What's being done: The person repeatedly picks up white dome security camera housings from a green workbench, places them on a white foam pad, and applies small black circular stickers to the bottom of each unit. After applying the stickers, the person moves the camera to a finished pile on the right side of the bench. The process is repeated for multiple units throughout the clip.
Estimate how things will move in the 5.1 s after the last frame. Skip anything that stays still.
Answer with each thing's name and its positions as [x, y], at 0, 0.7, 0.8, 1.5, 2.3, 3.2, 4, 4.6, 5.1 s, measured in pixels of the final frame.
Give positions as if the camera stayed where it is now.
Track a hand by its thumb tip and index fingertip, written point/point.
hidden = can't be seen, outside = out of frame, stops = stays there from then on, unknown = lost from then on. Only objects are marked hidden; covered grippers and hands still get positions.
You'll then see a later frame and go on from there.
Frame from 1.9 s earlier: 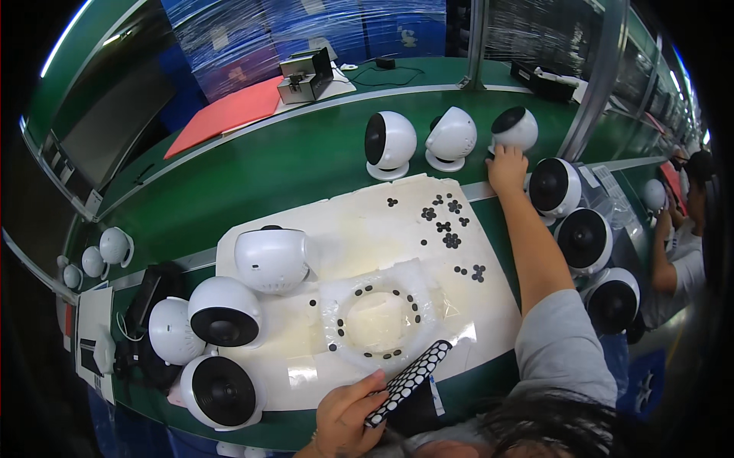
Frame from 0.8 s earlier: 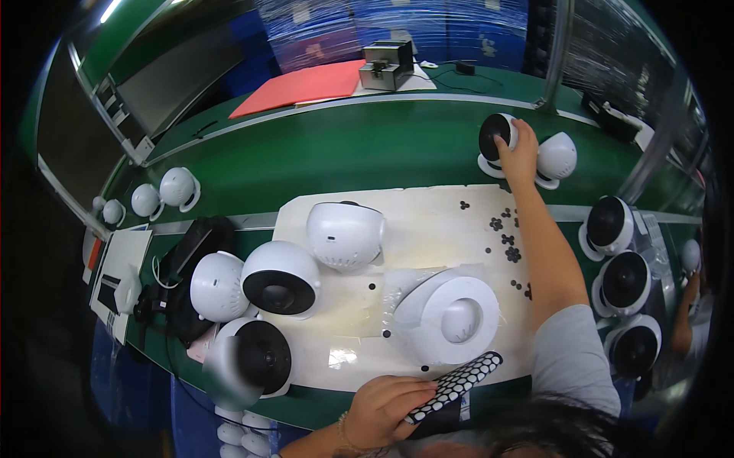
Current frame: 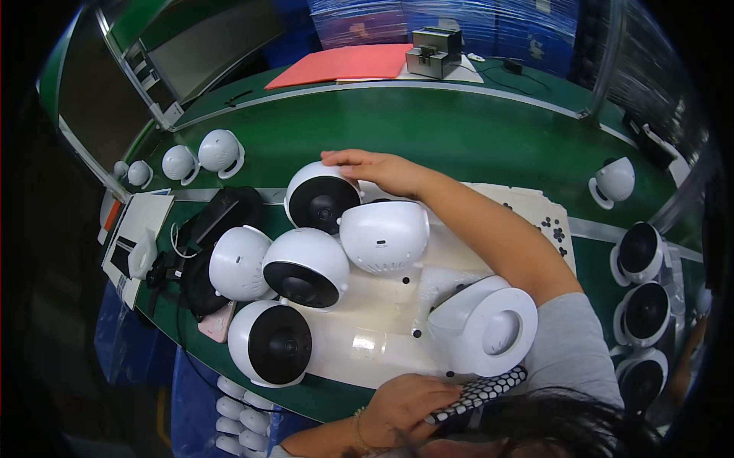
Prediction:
left hand: [438, 412]/[454, 391] [440, 394]/[428, 383] [441, 393]/[429, 382] [447, 396]/[442, 389] [438, 404]/[456, 388] [433, 405]/[457, 385] [436, 394]/[452, 387] [436, 395]/[453, 383] [430, 399]/[449, 382]
right hand: [345, 172]/[328, 165] [515, 385]/[523, 358] [515, 385]/[520, 362] [506, 398]/[498, 401] [534, 309]/[563, 242] [493, 327]/[490, 290] [502, 363]/[507, 353] unknown

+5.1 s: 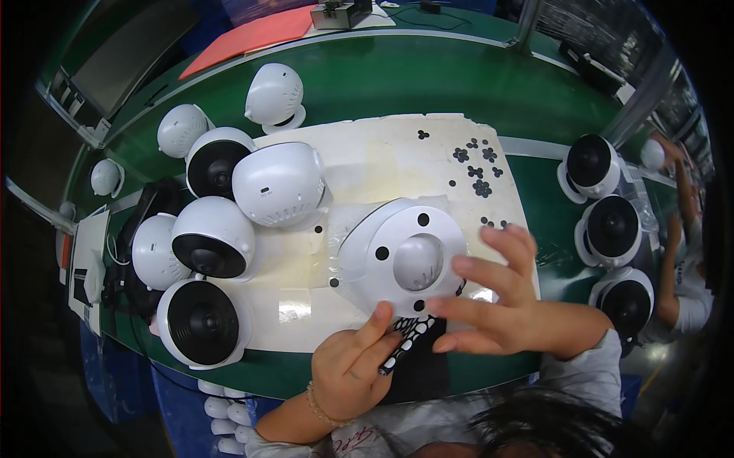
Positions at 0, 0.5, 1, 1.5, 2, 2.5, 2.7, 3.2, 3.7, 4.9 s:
black sticker sheet: [414, 353] [410, 348] [409, 345] [402, 350] [400, 345] [401, 360] [385, 354] [390, 362] [389, 350] [398, 351]
white dome camera: [403, 258] [398, 261] [398, 260] [448, 93] [607, 107] stops
white dome camera: [275, 97] [275, 97] [275, 97] [275, 97] [348, 68] [378, 240] [389, 262] [394, 254] stops
left hand: [378, 357]/[391, 334] [371, 356]/[383, 335] [368, 357]/[377, 337] [374, 362]/[366, 353] [381, 369]/[383, 341] [371, 367]/[370, 345] [356, 360]/[345, 342] [355, 349]/[344, 349] [358, 352]/[345, 350] [367, 354]/[354, 350]
right hand: [438, 339]/[433, 313] [456, 280]/[453, 271] [454, 286]/[456, 254] [479, 120]/[475, 114] [352, 128]/[355, 109] [428, 187]/[418, 183] [430, 249]/[430, 209] [452, 333]/[452, 323] [458, 327]/[460, 302] [446, 369]/[439, 367]

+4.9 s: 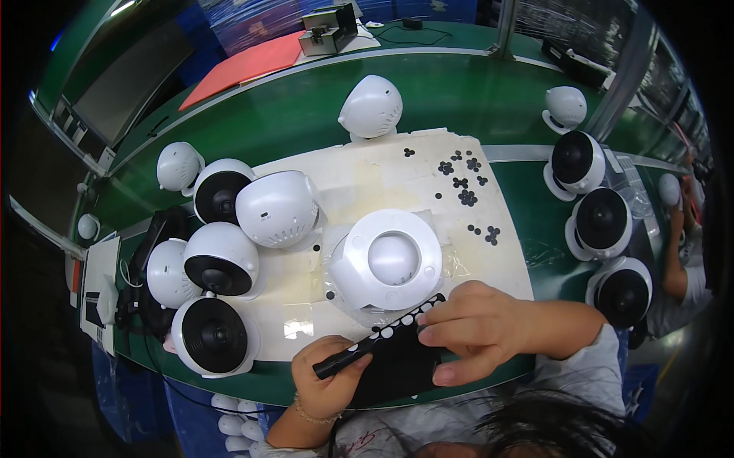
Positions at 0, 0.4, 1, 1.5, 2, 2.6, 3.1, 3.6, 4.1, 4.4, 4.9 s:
black sticker sheet: [392, 349] [405, 345] [402, 353] [399, 355] [400, 354] [401, 355] [401, 350] [404, 347] [405, 348] stops
white dome camera: [385, 261] [385, 266] [383, 270] [378, 276] [389, 269] stops
left hand: [367, 356]/[355, 353] [375, 357]/[380, 343] [374, 362]/[381, 345] [379, 364]/[383, 343] [378, 360]/[383, 340] [377, 359]/[382, 339] [375, 354]/[377, 342] [378, 358]/[373, 347] [376, 355]/[371, 345] [376, 359]/[373, 345] [377, 357]/[377, 341]
right hand: [436, 363]/[425, 357] [426, 229]/[431, 141] [424, 242]/[411, 189] [380, 265]/[361, 180] [419, 302]/[418, 285] [415, 319]/[414, 310] [433, 328]/[428, 319] [432, 329]/[433, 328] [441, 281]/[439, 274] [442, 281]/[437, 276] [438, 278]/[429, 264]

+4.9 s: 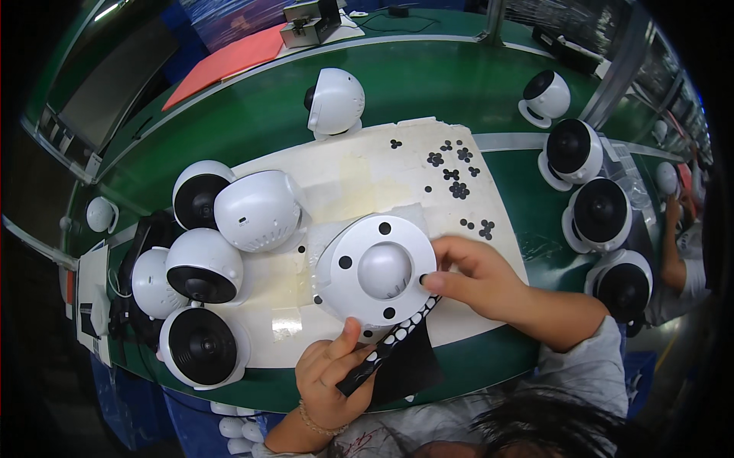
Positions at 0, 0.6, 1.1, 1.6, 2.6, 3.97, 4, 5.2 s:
black sticker sheet: [401, 354] [385, 351] [378, 340] [389, 377] [396, 371] [397, 377] [395, 373] [410, 353]
white dome camera: [376, 269] [475, 66] [579, 90] stops
white dome camera: [546, 96] [546, 96] [564, 101] [418, 83] [368, 280] stops
white dome camera: [335, 102] [335, 102] [335, 102] [335, 102] [455, 81] [538, 150] stops
left hand: [368, 362]/[366, 347] [335, 344]/[335, 339] [343, 342]/[331, 329] [350, 387]/[358, 364] [375, 380]/[369, 364] [374, 367]/[369, 357] [374, 368]/[370, 356] [376, 371]/[390, 351]
right hand: [429, 281]/[419, 264] [451, 126]/[447, 120] [567, 122]/[560, 83] [487, 134]/[434, 39] [426, 110]/[454, 77] [423, 372]/[405, 369] [426, 377]/[408, 374] [428, 249]/[420, 179]

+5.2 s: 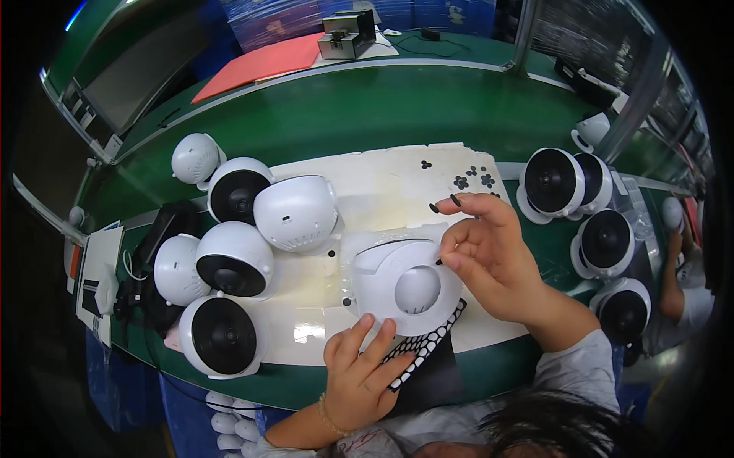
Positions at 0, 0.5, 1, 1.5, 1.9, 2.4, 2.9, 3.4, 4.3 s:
left hand: [393, 370]/[408, 352] [392, 372]/[410, 353] [390, 369]/[411, 350] [395, 361]/[408, 347] [390, 360]/[405, 344] [398, 357]/[405, 339] [397, 357]/[403, 339] stops
right hand: [454, 261]/[456, 203] [462, 273]/[445, 251] [419, 268]/[406, 213] [436, 307]/[429, 293] [423, 322]/[422, 317] [423, 361]/[417, 335] [423, 364]/[417, 359] [456, 304]/[455, 297] [443, 294]/[436, 267]

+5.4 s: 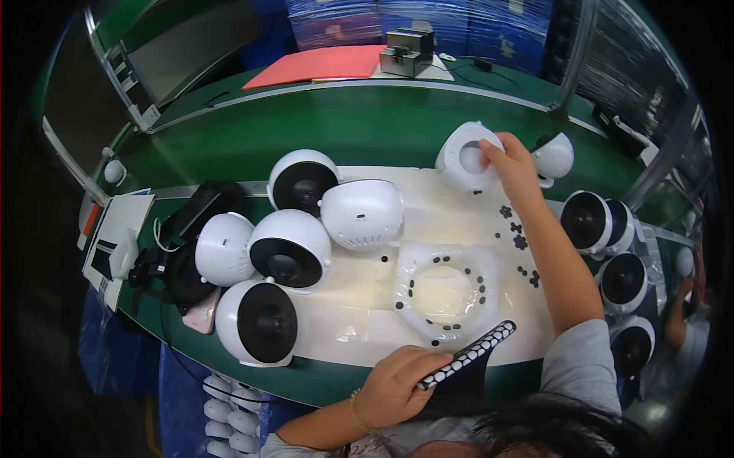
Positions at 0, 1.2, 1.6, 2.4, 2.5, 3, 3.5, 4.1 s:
black sticker sheet: [463, 364] [461, 382] [458, 383] [457, 367] [449, 369] [460, 367] stops
white dome camera: [470, 156] [463, 285] [463, 285] [463, 287] [460, 286] [468, 293] [466, 291] [458, 296]
left hand: [432, 378]/[448, 354] [442, 369]/[441, 361] [434, 375]/[447, 357] [430, 362]/[436, 342] [433, 360]/[442, 341] [424, 374]/[441, 355] [422, 373]/[439, 353] [429, 372]/[445, 353]
right hand: [485, 147]/[484, 146] [479, 372]/[472, 366] [473, 391]/[461, 391] [467, 385]/[453, 392] [480, 347]/[480, 340] [498, 266]/[504, 205] [504, 278]/[501, 247] [470, 293]/[465, 256]

